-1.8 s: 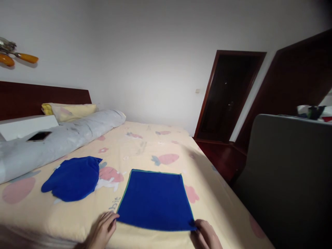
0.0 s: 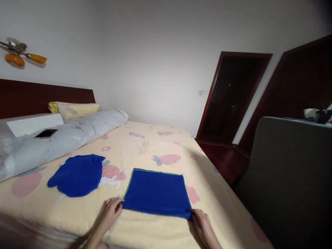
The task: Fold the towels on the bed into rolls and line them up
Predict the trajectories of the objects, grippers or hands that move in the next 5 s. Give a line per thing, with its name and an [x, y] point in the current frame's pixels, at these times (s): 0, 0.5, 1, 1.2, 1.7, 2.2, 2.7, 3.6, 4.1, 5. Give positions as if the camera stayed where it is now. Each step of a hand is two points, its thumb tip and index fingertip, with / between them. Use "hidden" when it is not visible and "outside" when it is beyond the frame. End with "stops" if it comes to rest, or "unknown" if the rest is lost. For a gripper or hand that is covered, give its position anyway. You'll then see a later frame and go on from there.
left hand: [120, 205]/[125, 202] [140, 206]/[146, 196] [131, 207]/[136, 195] [124, 205]/[133, 197] [117, 210]/[125, 208] [148, 213]/[152, 200] [118, 210]/[129, 203] [152, 207]/[156, 192] [127, 199]/[133, 189] [140, 203]/[149, 190]
right hand: [192, 214]/[189, 212] [171, 211]/[170, 202] [182, 216]/[178, 204] [186, 214]/[182, 205] [187, 219]/[185, 215] [170, 218]/[169, 202] [189, 220]/[186, 214] [157, 209]/[156, 194] [184, 208]/[184, 196] [170, 203]/[168, 191]

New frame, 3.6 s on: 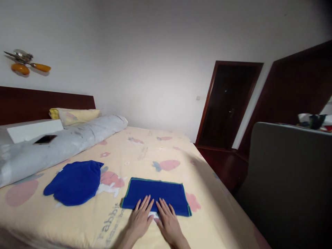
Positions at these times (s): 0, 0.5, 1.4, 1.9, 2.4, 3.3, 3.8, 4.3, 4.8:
blue towel with green trim: [156, 196] [157, 196] [156, 201] [155, 200] [156, 199] [155, 201] [155, 201] [160, 194] [179, 199]
left hand: [152, 215]/[155, 200] [126, 208]/[131, 197] [139, 211]/[148, 198] [134, 210]/[138, 196] [122, 207]/[131, 201] [151, 210]/[156, 196] [128, 206]/[132, 193] [134, 205]/[139, 198] unknown
right hand: [156, 218]/[155, 202] [184, 216]/[183, 204] [169, 212]/[167, 198] [178, 213]/[178, 201] [184, 212]/[181, 208] [155, 213]/[155, 198] [182, 209]/[179, 197] [188, 182]/[184, 179] [187, 165]/[183, 161]

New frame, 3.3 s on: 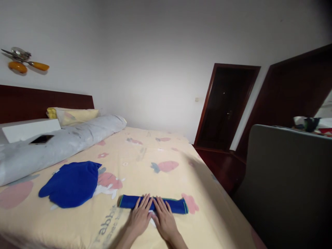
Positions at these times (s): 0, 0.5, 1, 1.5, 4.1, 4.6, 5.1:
blue towel with green trim: [153, 203] [153, 203] [158, 196] [178, 202] [218, 217] stops
plain blue towel: [73, 184] [73, 184] [73, 184] [73, 184] [88, 193] [148, 225] [157, 226]
left hand: [149, 212]/[154, 198] [125, 208]/[130, 195] [131, 207]/[136, 199] unknown
right hand: [153, 216]/[153, 199] [180, 211]/[177, 199] [187, 184]/[183, 181] [185, 166]/[182, 163] unknown

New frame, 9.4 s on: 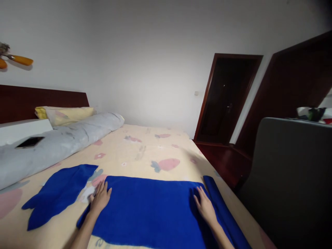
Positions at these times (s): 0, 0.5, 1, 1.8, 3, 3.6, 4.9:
left hand: [107, 188]/[106, 182] [88, 216]/[85, 206] [91, 219]/[94, 206] [89, 226]/[92, 208] [135, 186]/[137, 177] [112, 186]/[110, 179] [146, 183]/[147, 183]

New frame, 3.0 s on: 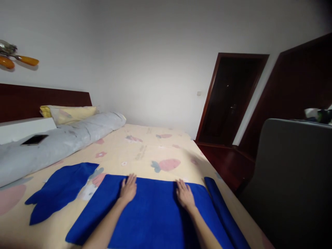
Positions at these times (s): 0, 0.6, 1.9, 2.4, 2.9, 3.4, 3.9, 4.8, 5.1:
plain blue towel: [154, 211] [152, 212] [150, 214] [150, 210] [156, 202] [152, 193] [149, 189] [152, 183] [151, 179]
left hand: [135, 185]/[137, 177] [112, 184]/[110, 178] [145, 183]/[146, 182] [153, 181]/[153, 179] [150, 161]/[148, 166] [128, 152]/[129, 148] [123, 149]/[124, 147] [121, 150]/[119, 152] [127, 142]/[124, 144]
right hand: [177, 190]/[176, 181] [195, 195]/[199, 187] unknown

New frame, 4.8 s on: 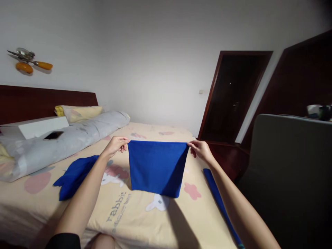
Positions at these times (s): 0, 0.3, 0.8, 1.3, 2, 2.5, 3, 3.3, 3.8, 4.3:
plain blue towel: [157, 168] [156, 166] [159, 159] [157, 191] [156, 194] stops
left hand: [131, 141]/[129, 143] [135, 135]/[133, 137] [134, 158]/[133, 158] [126, 214]/[128, 214] [152, 206]/[153, 193] [149, 196]/[151, 183] [140, 178]/[140, 172] [151, 176]/[153, 170] [147, 173]/[147, 167] [145, 212]/[149, 198]
right hand: [186, 142]/[188, 147] [183, 137]/[185, 142] [185, 160]/[184, 160] [186, 221]/[189, 230] [158, 210]/[160, 196] [163, 200]/[159, 187] [170, 179]/[173, 174] [157, 179]/[156, 173] [166, 176]/[168, 170] [169, 214]/[167, 198]

